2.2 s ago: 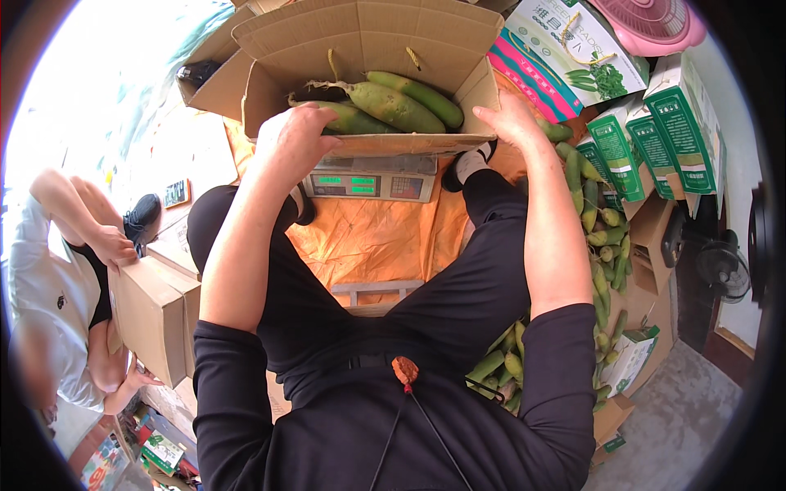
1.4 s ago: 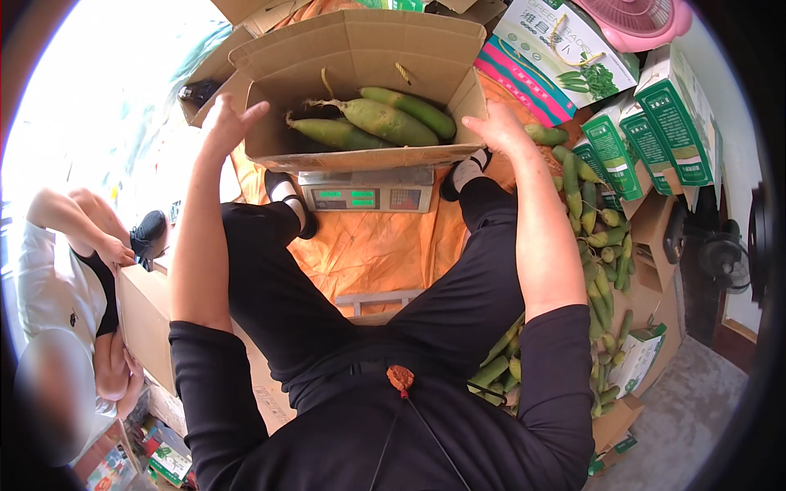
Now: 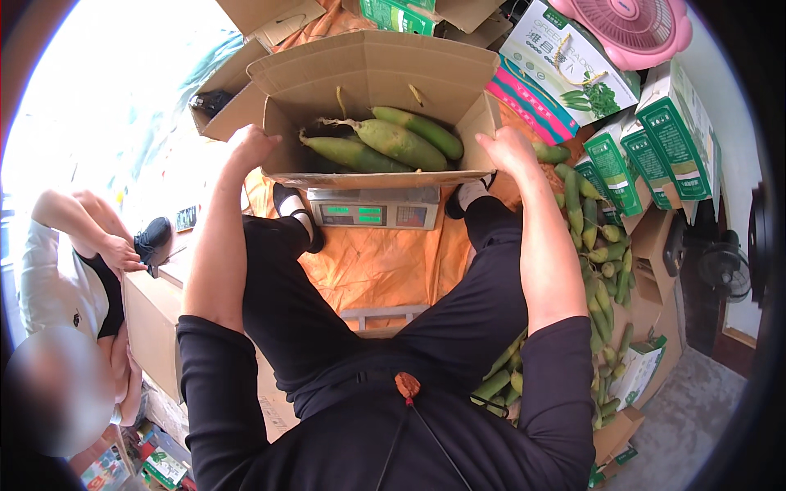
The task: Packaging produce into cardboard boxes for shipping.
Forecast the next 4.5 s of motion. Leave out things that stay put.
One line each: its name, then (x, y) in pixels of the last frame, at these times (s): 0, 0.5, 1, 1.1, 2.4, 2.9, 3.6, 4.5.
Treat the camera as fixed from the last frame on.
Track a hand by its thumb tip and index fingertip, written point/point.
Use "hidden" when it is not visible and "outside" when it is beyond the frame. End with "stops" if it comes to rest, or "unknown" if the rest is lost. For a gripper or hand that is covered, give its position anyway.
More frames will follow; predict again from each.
open cardboard box filled with green radishes: (378, 118) (380, 99) (170, 277) (159, 330) (307, 447) hidden hidden hidden
left hand: (279, 139)/(263, 147) (263, 127)/(247, 133) (128, 352)/(139, 352) (139, 398)/(149, 397) (318, 439)/(324, 440) (271, 359)/(257, 345) (249, 345)/(246, 338) (371, 184)/(375, 179)
right hand: (478, 137)/(494, 148) (497, 114)/(512, 129) (344, 48)/(355, 71) (263, 118)/(308, 123) (260, 389)/(266, 378) (401, 339)/(398, 331) (594, 188)/(586, 191) (702, 178)/(702, 187)

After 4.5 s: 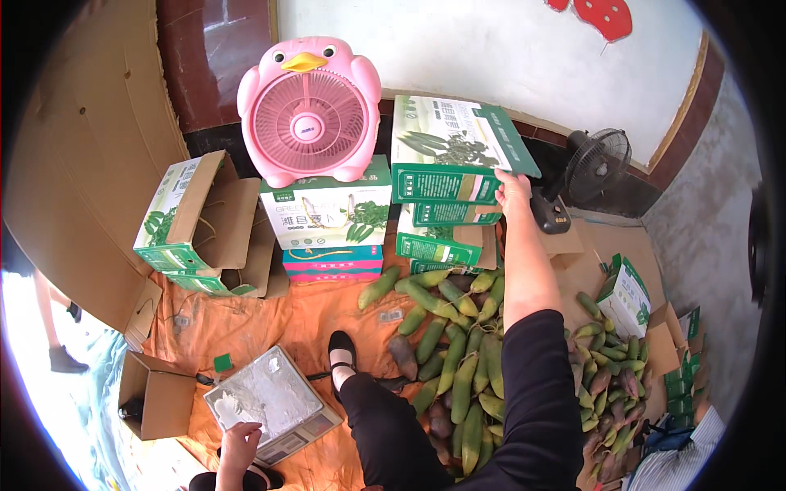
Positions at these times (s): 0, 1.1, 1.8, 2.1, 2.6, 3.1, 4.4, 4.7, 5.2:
green and white cardboard gift box: (454, 147) outside (190, 438) (219, 433) (234, 410) (231, 413) (201, 436) (202, 436) (230, 422)
green radish with thin root: hidden hidden hidden hidden hidden hidden (364, 351) (228, 400) (259, 404)
left hand: (258, 434)/(259, 427) (223, 431)/(220, 420) (194, 450)/(189, 445) (220, 450)/(216, 443) (209, 448)/(210, 434) (223, 460)/(223, 447) stops
right hand: (495, 165)/(504, 168) (364, 448)/(361, 440) (292, 398)/(286, 390) (332, 362)/(324, 353) (419, 418)/(420, 416) (464, 361)/(469, 345) (405, 360)/(403, 355) (232, 358)/(233, 356) (235, 402)/(234, 399)

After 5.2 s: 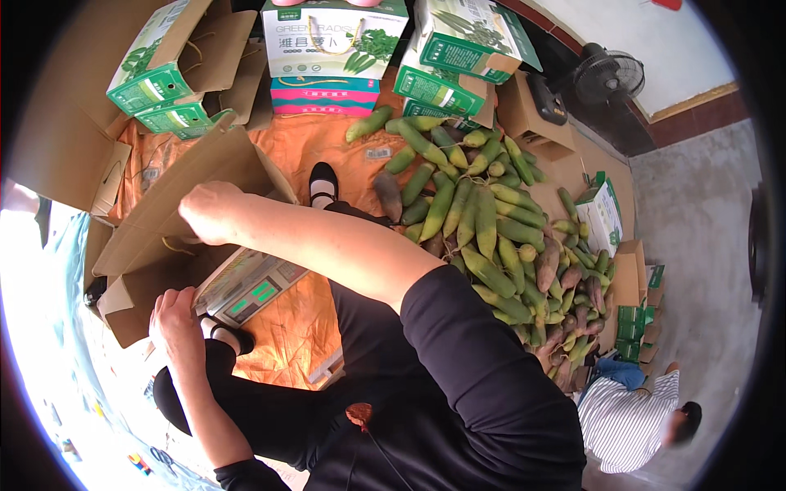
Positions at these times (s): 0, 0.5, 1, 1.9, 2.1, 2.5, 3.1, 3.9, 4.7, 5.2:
green and white cardboard gift box: (196, 239) (195, 245) (188, 251) (176, 264) (176, 261) (181, 269) (184, 255) (201, 243) (212, 239) (193, 244)
green radish with thin root: (233, 219) (254, 233) (254, 233) (254, 233) (249, 239) (243, 248) (235, 260) (216, 248) stops
thick green radish: hidden hidden (483, 197) (135, 235) (178, 269) (198, 274) (214, 269) stops
left hand: (187, 307)/(190, 293) (188, 313)/(189, 297) (196, 319)/(194, 305) (202, 315)/(199, 310) (208, 314)/(205, 307) (215, 320)/(209, 311) (205, 316)/(202, 306) (183, 311)/(182, 294) (184, 308)/(184, 293) (192, 310)/(194, 296)
right hand: (204, 232)/(203, 229) (452, 165)/(458, 156) (475, 209)/(497, 192) (179, 250)/(137, 196) (204, 269)/(171, 257) (211, 269)/(193, 266) (239, 265)/(222, 248) (400, 287)/(402, 286) (529, 237)/(529, 239) (554, 182)/(536, 198)

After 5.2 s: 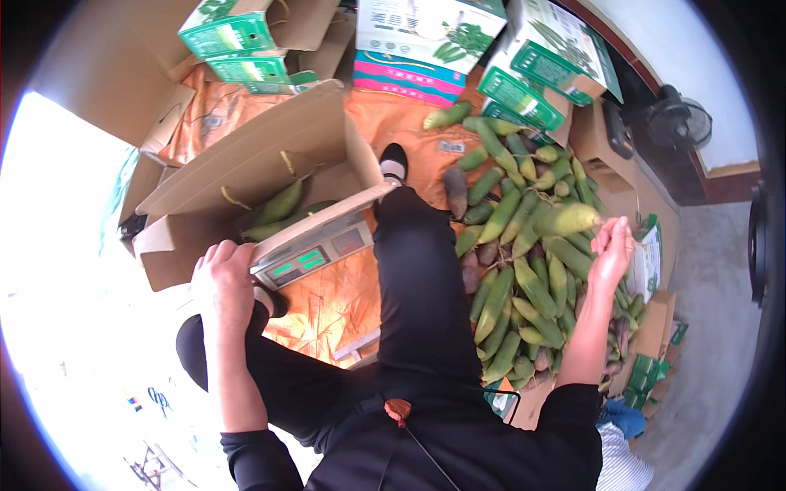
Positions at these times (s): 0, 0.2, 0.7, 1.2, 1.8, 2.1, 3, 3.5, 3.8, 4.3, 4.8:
green and white cardboard gift box: (260, 196) (254, 196) (249, 200) (264, 197) (276, 198) (258, 193) (248, 200) (254, 187) (265, 178) (274, 199) (277, 201)
green radish with long root: (565, 220) (516, 140) (272, 183) (320, 183) stops
large tapered green radish: (570, 255) (570, 255) (570, 255) (570, 255) (570, 255) (562, 247) (497, 134) (338, 181) (301, 195) (271, 209) (271, 209)
right hand: (625, 218)/(605, 229) (629, 161)/(595, 182) (241, 144)/(256, 161) (410, 156)/(408, 143) (587, 260)/(597, 263) (584, 255)/(587, 260) (579, 166)/(601, 108) (246, 207)/(246, 198) (220, 227)/(216, 201) (534, 217)/(538, 209) (525, 257)/(535, 253)

